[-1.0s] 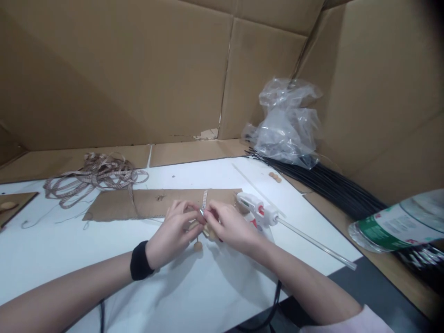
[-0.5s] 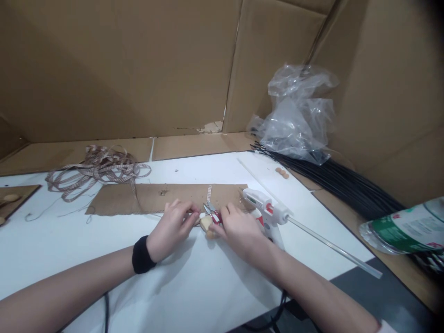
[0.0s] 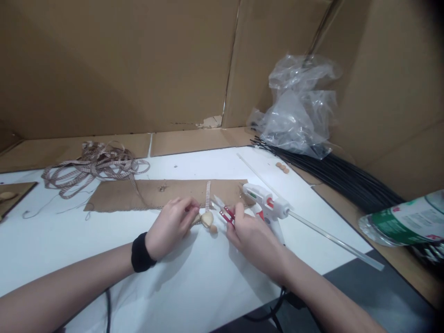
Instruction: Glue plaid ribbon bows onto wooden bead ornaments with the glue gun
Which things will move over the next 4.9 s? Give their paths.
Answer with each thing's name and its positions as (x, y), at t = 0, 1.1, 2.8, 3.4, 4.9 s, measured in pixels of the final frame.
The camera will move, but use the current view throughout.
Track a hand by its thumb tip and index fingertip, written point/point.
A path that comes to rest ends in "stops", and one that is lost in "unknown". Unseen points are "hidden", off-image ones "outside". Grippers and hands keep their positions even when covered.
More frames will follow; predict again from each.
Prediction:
red thread snips: (225, 212) (216, 225) (230, 208) (223, 201) hidden
beige bow ornament with beads: (206, 220) (201, 220) (202, 218) (190, 198) (221, 191)
right hand: (230, 222)/(231, 222) (217, 228)/(223, 235) (238, 216)/(237, 219) (228, 209)/(231, 207) (233, 194)/(236, 192)

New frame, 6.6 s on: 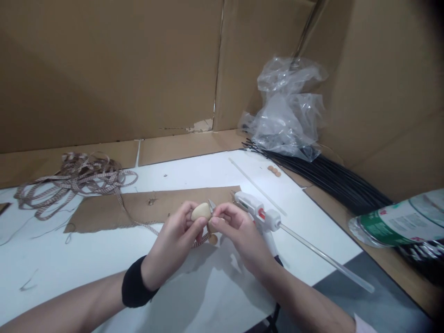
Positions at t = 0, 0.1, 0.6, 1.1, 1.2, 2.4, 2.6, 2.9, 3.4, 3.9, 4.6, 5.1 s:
white hot glue gun: (262, 215) (262, 215) (262, 215) (262, 215) (262, 215) (262, 215) (262, 215) (262, 215) (262, 215) (261, 217) (270, 261) (261, 258)
beige bow ornament with beads: (207, 215) (208, 216) (209, 218) (208, 221) (208, 221) (208, 225) (208, 224) (206, 225) (205, 219) (201, 213) stops
plaid ribbon: (199, 242) (200, 242) (198, 247) (199, 250) (199, 251) (203, 246) (205, 246) (203, 247) (205, 240) (202, 237) (204, 233) (205, 231)
left hand: (208, 218)/(206, 220) (210, 217)/(205, 222) (211, 219)/(211, 214) (208, 222)/(210, 217) (208, 223)/(211, 217) (208, 232)/(206, 226) (208, 231)/(208, 227) (205, 229)/(204, 231) (200, 223)/(197, 223) (198, 217)/(194, 217) (200, 220)/(197, 219) (201, 221)/(196, 220)
right hand: (212, 219)/(216, 219) (212, 219)/(214, 219) (212, 225)/(214, 219) (211, 227)/(213, 220) (211, 227)/(216, 218) (211, 230)/(208, 219) (212, 228)/(209, 218) (210, 229)/(208, 216) (222, 242)/(220, 219) (258, 234)/(265, 222) (253, 275)/(242, 259) (247, 273)/(240, 268)

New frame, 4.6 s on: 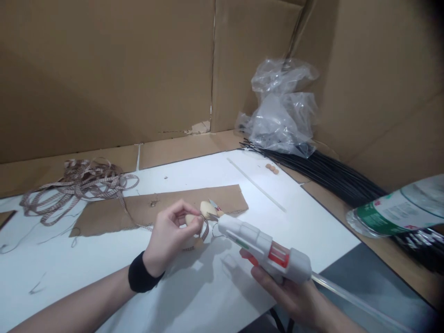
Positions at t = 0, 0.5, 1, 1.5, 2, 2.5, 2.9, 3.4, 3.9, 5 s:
white hot glue gun: (267, 252) (259, 249) (259, 250) (264, 250) (253, 203) stops
beige bow ornament with beads: (202, 214) (202, 213) (202, 213) (199, 210) (201, 210) (201, 210) (200, 211) (200, 224) (207, 222) (203, 213)
plaid ribbon: (205, 230) (206, 229) (206, 228) (203, 225) (205, 227) (205, 228) (203, 228) (204, 238) (212, 241) (203, 228)
left hand: (201, 218)/(198, 217) (201, 219)/(197, 218) (201, 219)/(197, 219) (199, 215)/(194, 215) (199, 216)/(195, 215) (199, 216)/(197, 214) (197, 219)/(197, 218) (201, 230)/(202, 228) (205, 243)/(217, 234) (200, 218)/(195, 226)
right hand: (253, 267)/(242, 253) (248, 266)/(241, 262) (248, 264)/(242, 263) (255, 266)/(246, 260) (248, 210)/(246, 204) (261, 223)/(261, 222) (293, 261)/(290, 267) (210, 216)/(202, 206) (211, 214)/(205, 206) (204, 224)/(201, 200)

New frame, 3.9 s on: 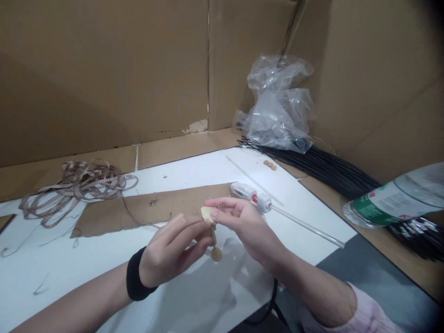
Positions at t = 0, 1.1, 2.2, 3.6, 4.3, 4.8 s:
beige bow ornament with beads: (207, 217) (203, 210) (203, 209) (205, 219) stops
plaid ribbon: (212, 236) (203, 224) (219, 216) stops
left hand: (206, 239)/(217, 229) (200, 214)/(196, 222) (200, 213)/(199, 220) (206, 224)/(209, 217) (204, 223)/(205, 209) (204, 222)/(206, 210)
right hand: (211, 210)/(205, 203) (204, 220)/(201, 197) (205, 216)/(211, 224) (208, 223)/(209, 226) (203, 218)/(206, 225) (204, 212)/(207, 224)

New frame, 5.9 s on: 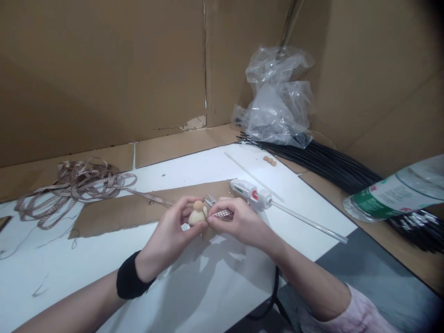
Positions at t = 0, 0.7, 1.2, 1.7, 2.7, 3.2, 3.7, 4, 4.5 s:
plaid ribbon: (222, 214) (216, 217) (215, 219) (216, 215) (215, 216) (204, 206) (203, 210) (203, 212) (208, 215)
left hand: (208, 221)/(204, 204) (204, 214)/(204, 214) (203, 215)/(202, 219) (200, 215)/(198, 213) (205, 223)/(201, 234) (202, 213)/(197, 225) (206, 213)/(202, 227) (207, 217)/(200, 233) (202, 213)/(203, 208)

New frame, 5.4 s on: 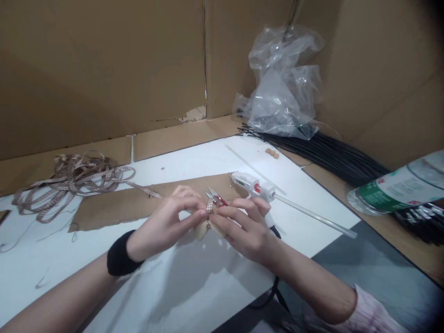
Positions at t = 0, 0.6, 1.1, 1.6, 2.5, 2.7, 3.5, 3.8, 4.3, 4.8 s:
white hot glue gun: (257, 189) (257, 189) (257, 189) (257, 189) (281, 212) (272, 239) (266, 241) stops
beige bow ornament with beads: (207, 224) (210, 228) (212, 222) (209, 221) (200, 201) stops
plaid ribbon: (210, 206) (208, 205) (211, 203) (211, 204) (199, 193) stops
left hand: (207, 212)/(205, 223) (207, 217)/(204, 222) (208, 224)/(209, 215) (205, 222)/(206, 217) (199, 207)/(195, 201) (200, 208)/(197, 201) (201, 209)/(195, 203) stops
right hand: (216, 221)/(210, 221) (217, 220)/(214, 221) (221, 216)/(216, 217) (214, 220)/(215, 214) (262, 224)/(254, 210) (257, 251)/(246, 236) (253, 252)/(246, 249) (254, 253)/(250, 253) (254, 253)/(252, 255) (253, 253)/(256, 259)

